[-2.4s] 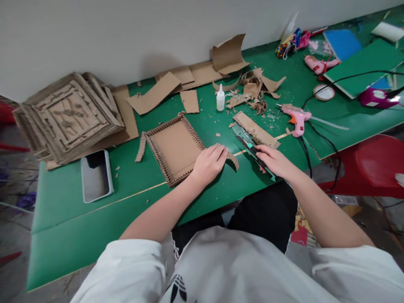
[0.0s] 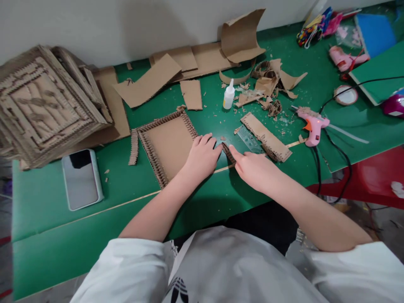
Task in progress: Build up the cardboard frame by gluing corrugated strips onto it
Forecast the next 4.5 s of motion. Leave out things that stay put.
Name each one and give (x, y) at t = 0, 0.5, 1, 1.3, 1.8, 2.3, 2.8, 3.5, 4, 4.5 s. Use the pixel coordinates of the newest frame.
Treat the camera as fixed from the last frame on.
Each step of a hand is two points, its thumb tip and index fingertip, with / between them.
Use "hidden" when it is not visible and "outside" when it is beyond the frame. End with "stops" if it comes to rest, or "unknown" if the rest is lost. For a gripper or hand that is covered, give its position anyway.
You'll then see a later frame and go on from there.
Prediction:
green and black utility knife: (232, 156) (231, 159) (231, 162) (232, 164) (235, 169) (234, 172) (238, 177) (239, 177) (240, 179) (243, 183)
narrow corrugated cardboard strip: (229, 154) (227, 155) (228, 155) (228, 157) (230, 159) (229, 159) (231, 162) (232, 164) stops
left hand: (217, 152)/(222, 146) (217, 150)/(221, 147) (218, 151)/(223, 145) (218, 151)/(223, 146) (219, 151)/(223, 146) (218, 153)/(223, 146) (225, 154)/(224, 148) (230, 159)/(225, 148) stops
right hand: (237, 162)/(231, 146) (236, 166)/(232, 148) (239, 170)/(234, 151) (238, 172)/(234, 153) (238, 177)/(236, 158) (240, 184)/(237, 163) (243, 190)/(240, 168) (247, 193)/(242, 171) (247, 195)/(243, 174) (251, 202)/(245, 179)

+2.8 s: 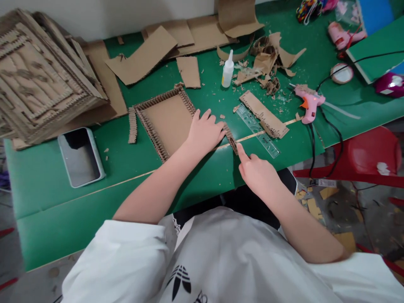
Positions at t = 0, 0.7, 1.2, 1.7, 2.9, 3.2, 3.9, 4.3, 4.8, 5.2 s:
green and black utility knife: (237, 151) (238, 152) (239, 154) (243, 157) (258, 178) (257, 138) (258, 118) stops
narrow corrugated cardboard strip: (230, 139) (232, 141) (233, 142) (233, 143) (232, 142) (236, 145) (242, 156) (248, 158) (250, 170) (243, 157)
left hand: (225, 130)/(223, 126) (230, 136)/(224, 126) (229, 138)/(225, 127) (229, 138)/(226, 127) (228, 137)/(222, 125) (225, 145)/(238, 137) (254, 146)/(249, 143) (252, 146)/(249, 147) (245, 137)/(243, 140) (236, 130)/(234, 131)
right hand: (243, 163)/(239, 145) (246, 166)/(241, 147) (247, 168)/(242, 150) (250, 174)/(244, 155) (267, 185)/(256, 166) (261, 149)/(261, 131) (246, 133)/(240, 125) (249, 131)/(244, 126) (247, 138)/(242, 136) (241, 149)/(240, 128)

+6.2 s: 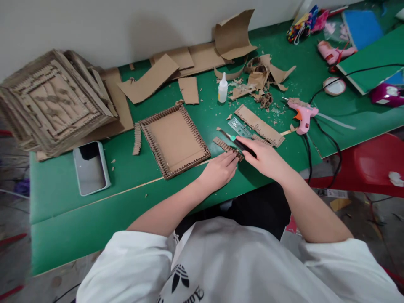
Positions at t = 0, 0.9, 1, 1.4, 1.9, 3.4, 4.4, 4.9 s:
green and black utility knife: (241, 145) (232, 150) (232, 150) (231, 150) (231, 151) (234, 158) (242, 162) (248, 164)
left hand: (237, 168)/(240, 159) (236, 168)/(239, 159) (236, 167)/(239, 159) (236, 167)/(239, 158) (208, 147)/(211, 142) (211, 147)/(215, 144) stops
right hand: (245, 151)/(236, 138) (239, 154)/(230, 143) (239, 155)/(230, 143) (239, 154)/(230, 143) (238, 155)/(228, 142) (243, 163)/(234, 148) (255, 173)/(244, 157) (261, 176)/(249, 161)

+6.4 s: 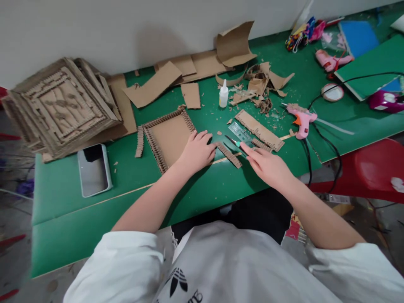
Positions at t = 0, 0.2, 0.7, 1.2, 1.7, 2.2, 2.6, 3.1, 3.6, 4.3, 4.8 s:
green and black utility knife: (242, 149) (232, 144) (228, 144) (226, 144) (226, 146) (230, 148) (234, 152) (240, 155) (245, 158) (267, 156) (245, 139)
narrow corrugated cardboard strip: (229, 155) (227, 148) (223, 144) (222, 143) (222, 144) (223, 144) (224, 145) (226, 145) (227, 145) (227, 145) (232, 144)
left hand: (215, 149)/(217, 145) (213, 147)/(215, 140) (211, 143)/(213, 138) (210, 143)/(213, 137) (210, 142)/(213, 137) (210, 142)/(214, 136) (210, 142)/(214, 136) (210, 142)/(215, 137) (210, 142)/(214, 137) (213, 141)/(213, 139) (219, 138)/(223, 138)
right hand: (249, 157)/(241, 143) (239, 153)/(231, 140) (234, 147)/(225, 137) (234, 149)/(223, 136) (238, 153)/(226, 140) (242, 156)/(231, 144) (247, 161)/(234, 147) (252, 166)/(240, 151) (262, 171)/(247, 157) (276, 169)/(267, 154) (247, 143)/(245, 131)

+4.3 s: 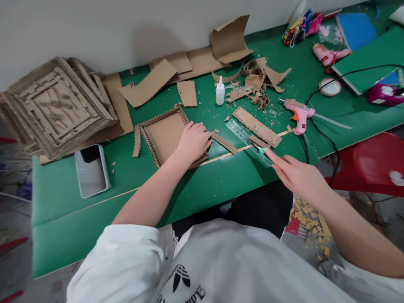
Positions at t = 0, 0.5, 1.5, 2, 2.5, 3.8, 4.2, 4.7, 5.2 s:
green and black utility knife: (264, 152) (242, 136) (237, 129) (233, 122) (233, 122) (233, 122) (233, 122) (239, 130) (241, 135)
narrow corrugated cardboard strip: (224, 143) (230, 142) (214, 125) (222, 132) (231, 130) (226, 124) (225, 135) (229, 142) (208, 137)
left hand: (210, 140)/(210, 137) (216, 136)/(220, 136) (218, 128)/(198, 80) (223, 137)/(221, 119) (224, 134)/(216, 110) (221, 127)/(213, 111) (225, 130)/(225, 112) (226, 130)/(227, 121) (218, 117)/(218, 118)
right hand: (273, 166)/(264, 151) (244, 140)/(243, 128) (215, 123)/(219, 123) (221, 127)/(224, 129) (229, 134)/(223, 128) (231, 133)/(228, 118) (224, 133)/(223, 120) (227, 127)/(224, 130) (241, 140)/(241, 131)

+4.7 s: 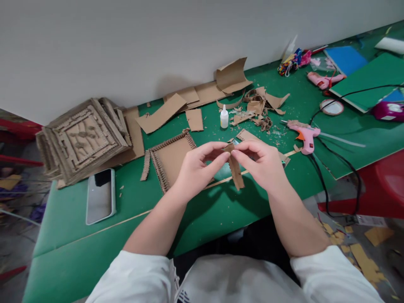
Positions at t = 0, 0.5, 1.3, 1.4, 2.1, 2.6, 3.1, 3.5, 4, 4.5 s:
green and black utility knife: (244, 153) (247, 156) (246, 166) (253, 171) (254, 194) (250, 193) (248, 192) (255, 190) (269, 186) (275, 185)
narrow corrugated cardboard strip: (235, 167) (213, 161) (226, 180) (230, 181) (229, 195) (225, 194) (224, 195) (227, 193) (229, 194) (230, 195)
left hand: (231, 156)/(232, 147) (223, 143)/(222, 143) (228, 187)/(230, 167) (226, 192)/(227, 177) (226, 198)/(228, 178) (215, 202)/(219, 198) stops
right hand: (232, 152)/(229, 155) (247, 162)/(246, 152) (233, 175)/(234, 171) (238, 177)/(240, 175) (247, 196)/(252, 193) (245, 193)/(247, 191) (247, 191)/(244, 193) (253, 189)/(252, 190) (265, 188)/(267, 185) (266, 190)/(275, 185)

